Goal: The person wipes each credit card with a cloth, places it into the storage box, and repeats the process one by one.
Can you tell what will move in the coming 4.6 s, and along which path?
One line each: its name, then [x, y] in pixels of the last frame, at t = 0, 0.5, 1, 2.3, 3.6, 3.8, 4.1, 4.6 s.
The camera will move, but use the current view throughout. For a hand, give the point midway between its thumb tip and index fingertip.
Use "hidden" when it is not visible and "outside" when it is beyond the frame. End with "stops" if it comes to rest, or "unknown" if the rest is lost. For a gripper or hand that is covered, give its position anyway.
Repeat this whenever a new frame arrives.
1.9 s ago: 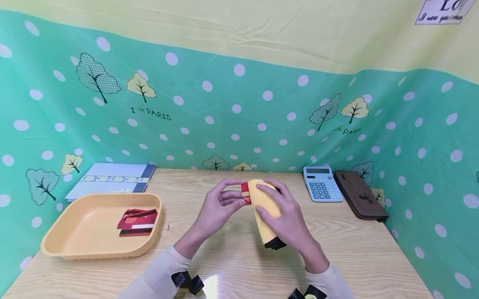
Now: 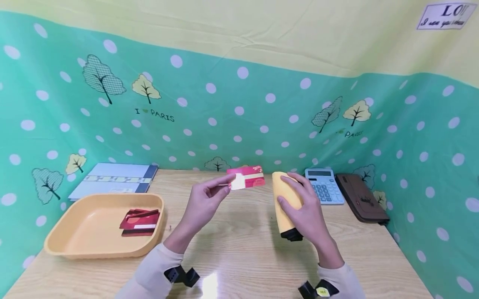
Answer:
red credit card: [245, 177] [243, 179] [241, 181] [246, 190] [261, 185] [262, 185] [244, 195] [249, 192]
folded yellow cloth: [286, 206] [285, 205] [285, 205] [276, 210] [259, 219] [260, 219] [263, 216] [278, 209]
left hand: [228, 184] [227, 182] [226, 183] [232, 188] [242, 193] [242, 193] [241, 192] [237, 190]
right hand: [278, 189] [277, 189] [277, 189] [267, 195] [247, 206] [247, 205] [252, 202] [269, 193]

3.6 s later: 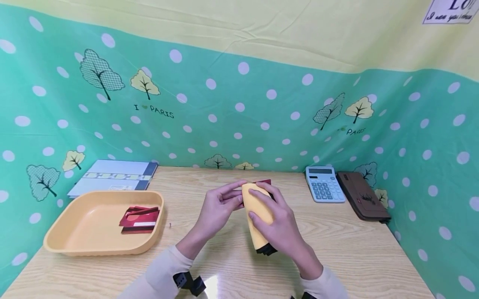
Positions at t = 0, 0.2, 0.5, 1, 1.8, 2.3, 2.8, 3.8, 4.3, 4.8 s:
red credit card: [262, 183] [262, 183] [245, 194] [249, 190] [206, 188] [171, 188] [148, 190] [138, 214] [141, 214] [142, 220]
folded yellow cloth: [260, 218] [260, 218] [263, 214] [279, 208] [285, 206] stops
left hand: [242, 191] [242, 191] [241, 191] [237, 188] [186, 186] [147, 185] [124, 187] [115, 210] [120, 211] [121, 207]
right hand: [247, 205] [248, 204] [253, 200] [270, 191] [278, 188] stops

